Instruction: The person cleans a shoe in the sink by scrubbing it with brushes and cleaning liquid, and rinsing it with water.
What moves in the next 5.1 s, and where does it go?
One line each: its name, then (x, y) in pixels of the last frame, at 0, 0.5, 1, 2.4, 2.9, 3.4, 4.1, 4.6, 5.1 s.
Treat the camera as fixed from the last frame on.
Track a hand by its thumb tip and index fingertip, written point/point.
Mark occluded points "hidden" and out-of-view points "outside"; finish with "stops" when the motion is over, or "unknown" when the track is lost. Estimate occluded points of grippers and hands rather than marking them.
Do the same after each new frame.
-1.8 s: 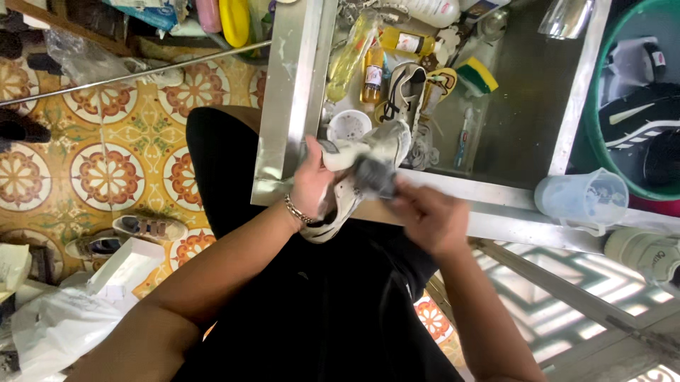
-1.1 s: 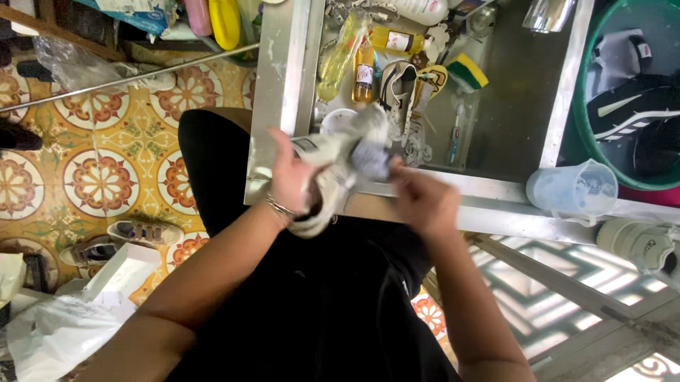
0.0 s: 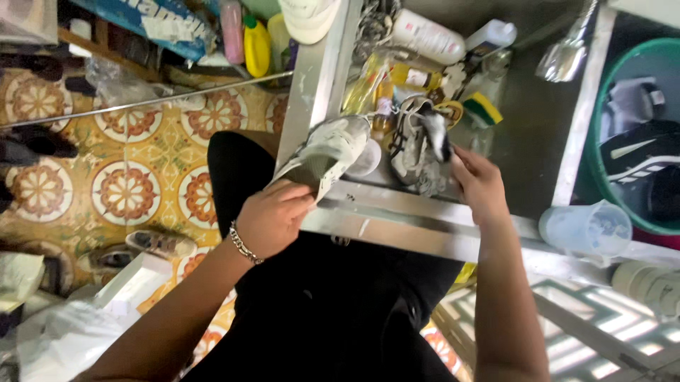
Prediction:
white sneaker with navy stripes: (324, 159) (364, 198) (359, 200) (362, 198) (369, 186) (368, 181) (359, 181) (356, 171) (372, 168)
black scrubbing brush: (439, 139) (464, 176) (405, 193) (420, 187) (406, 173) (375, 193) (403, 168) (356, 220) (366, 232)
left hand: (310, 205)/(314, 203) (335, 244)/(346, 243) (341, 236)/(345, 232) (342, 237)/(342, 232) (360, 215)/(374, 177) (349, 220)/(357, 180) (343, 213)/(345, 174) (337, 252)/(328, 203) (363, 225)/(354, 192)
right hand: (457, 163)/(453, 155) (472, 197)/(474, 184) (412, 209)/(414, 199) (430, 202)/(432, 195) (413, 193)/(414, 184) (389, 206)/(389, 204) (409, 183)/(411, 177) (372, 231)/(373, 222) (383, 243)/(386, 240)

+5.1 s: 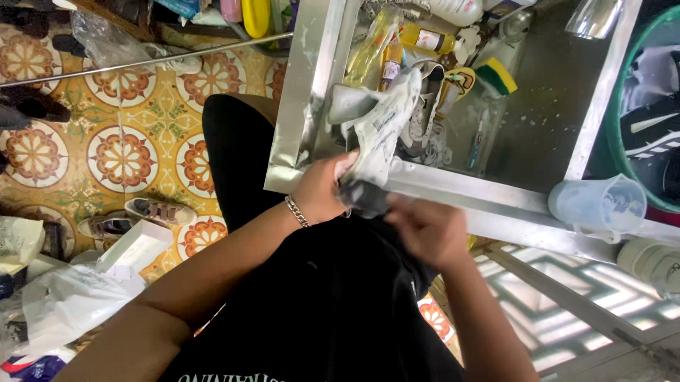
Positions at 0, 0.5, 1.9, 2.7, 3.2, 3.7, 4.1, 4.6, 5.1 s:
white sneaker with navy stripes: (380, 133) (388, 133) (393, 138) (398, 131) (392, 136) (394, 138) (393, 137) (407, 141) (388, 144)
black scrubbing brush: (372, 201) (407, 170) (379, 197) (399, 179) (405, 171) (371, 193) (383, 194) (478, 158) (433, 176)
left hand: (368, 193)/(359, 158) (364, 200)/(360, 153) (353, 203)/(359, 163) (362, 196)/(361, 167) (357, 198)/(358, 162) (365, 195)/(364, 170) (359, 197)/(359, 174) (418, 170)/(416, 154) (410, 179)/(407, 171)
right hand: (389, 212)/(393, 209) (421, 186)/(423, 178) (394, 209)/(398, 202) (412, 200)/(414, 190) (416, 186)/(420, 177) (385, 206)/(390, 201) (390, 212)/(394, 198) (476, 182)/(486, 170) (450, 193)/(453, 189)

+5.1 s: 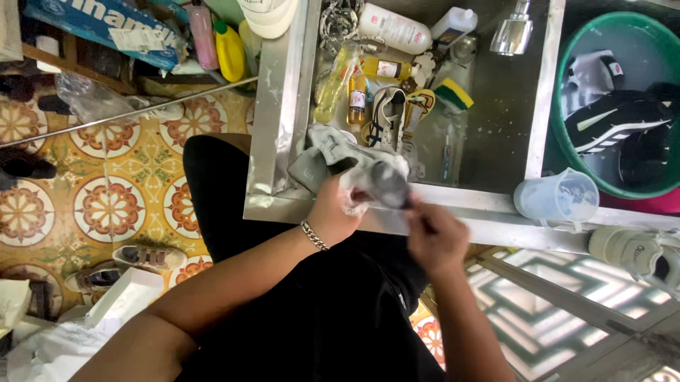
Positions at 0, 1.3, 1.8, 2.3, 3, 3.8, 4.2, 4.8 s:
white sneaker with navy stripes: (351, 164) (365, 156) (359, 157) (355, 150) (362, 154) (368, 143) (371, 153) (384, 163)
black scrubbing brush: (394, 189) (419, 160) (394, 172) (387, 165) (400, 160) (396, 126) (404, 128) (416, 130)
left hand: (375, 194)/(371, 187) (362, 174)/(358, 158) (353, 178)/(347, 163) (354, 169)/(349, 160) (350, 175)/(342, 156) (339, 124)/(346, 111) (362, 171)/(359, 150) (371, 194)/(377, 174)
right hand: (412, 203)/(414, 198) (421, 181)/(424, 174) (400, 191)/(404, 184) (389, 188)/(395, 172) (397, 183)/(407, 164) (353, 190)/(379, 133) (392, 160)/(389, 145) (409, 170)/(386, 167)

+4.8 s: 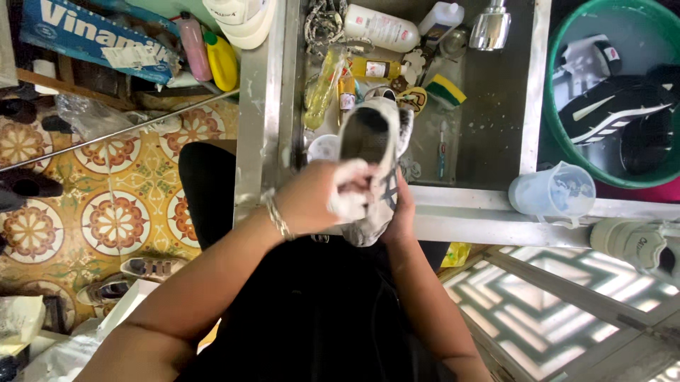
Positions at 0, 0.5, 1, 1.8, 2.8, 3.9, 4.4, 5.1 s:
white sneaker with navy stripes: (372, 168) (394, 168) (391, 170) (413, 130) (424, 123) (444, 113) (468, 96) (457, 88)
black scrubbing brush: (404, 133) hidden hidden hidden (468, 101) (499, 91) (507, 82) (496, 86)
left hand: (357, 201)/(363, 179) (358, 227)/(358, 194) (344, 235)/(326, 203) (356, 179)/(346, 138) outside (415, 108)/(414, 95) (448, 148)/(439, 120) (449, 139)/(452, 92)
right hand: (399, 173)/(376, 171) (416, 173)/(393, 167) (418, 184)/(393, 167) (447, 125)/(424, 122) (447, 106)/(428, 114) (470, 96)/(455, 109) (496, 92)/(467, 91) (490, 86)/(460, 92)

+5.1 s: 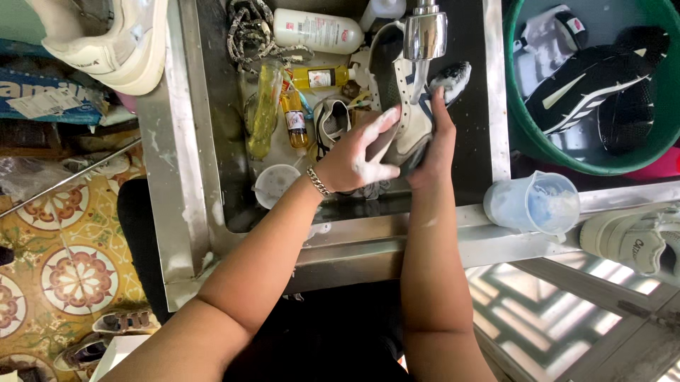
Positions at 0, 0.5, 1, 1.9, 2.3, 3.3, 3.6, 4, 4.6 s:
white sneaker with navy stripes: (402, 101) (353, 101) (378, 114) (381, 121) (388, 119) (404, 131) (382, 129) (377, 134) (347, 110)
black scrubbing brush: (447, 90) (433, 84) (470, 81) (488, 86) (494, 93) (490, 116) (480, 105) (471, 103) (428, 94)
left hand: (402, 163)/(395, 110) (388, 123)/(358, 89) (381, 134)/(388, 116) (401, 143)/(411, 131) (395, 149)/(419, 123) (466, 52)/(444, 64) outside unknown
right hand: (440, 93)/(409, 100) (425, 97)/(403, 111) (441, 101)/(438, 94) (464, 111)/(441, 98) (474, 112)/(449, 102) (461, 107)/(464, 133) (454, 107)/(452, 130) (448, 107)/(442, 119) (419, 107)/(407, 114)

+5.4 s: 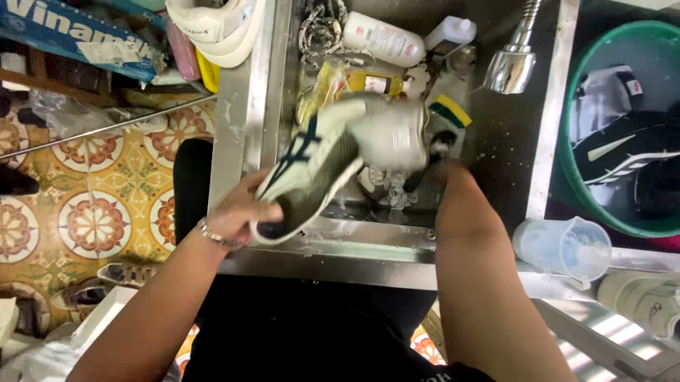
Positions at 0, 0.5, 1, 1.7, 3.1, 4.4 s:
white sneaker with navy stripes: (324, 164) (310, 236) (301, 255) (270, 244) (261, 239) (259, 244)
toothbrush with pink head: hidden (452, 143) (385, 199) (371, 174) (334, 208) (329, 212)
left hand: (278, 212)/(292, 175) (275, 262)/(293, 210) (278, 273)/(263, 276) (250, 234)/(261, 229) (234, 221)/(247, 242) (228, 219)/(239, 242)
right hand: (443, 169)/(452, 167) (439, 171)/(449, 169) (334, 228)/(364, 212) (364, 190)/(362, 192) (340, 215)/(342, 213) (330, 221)/(335, 224)

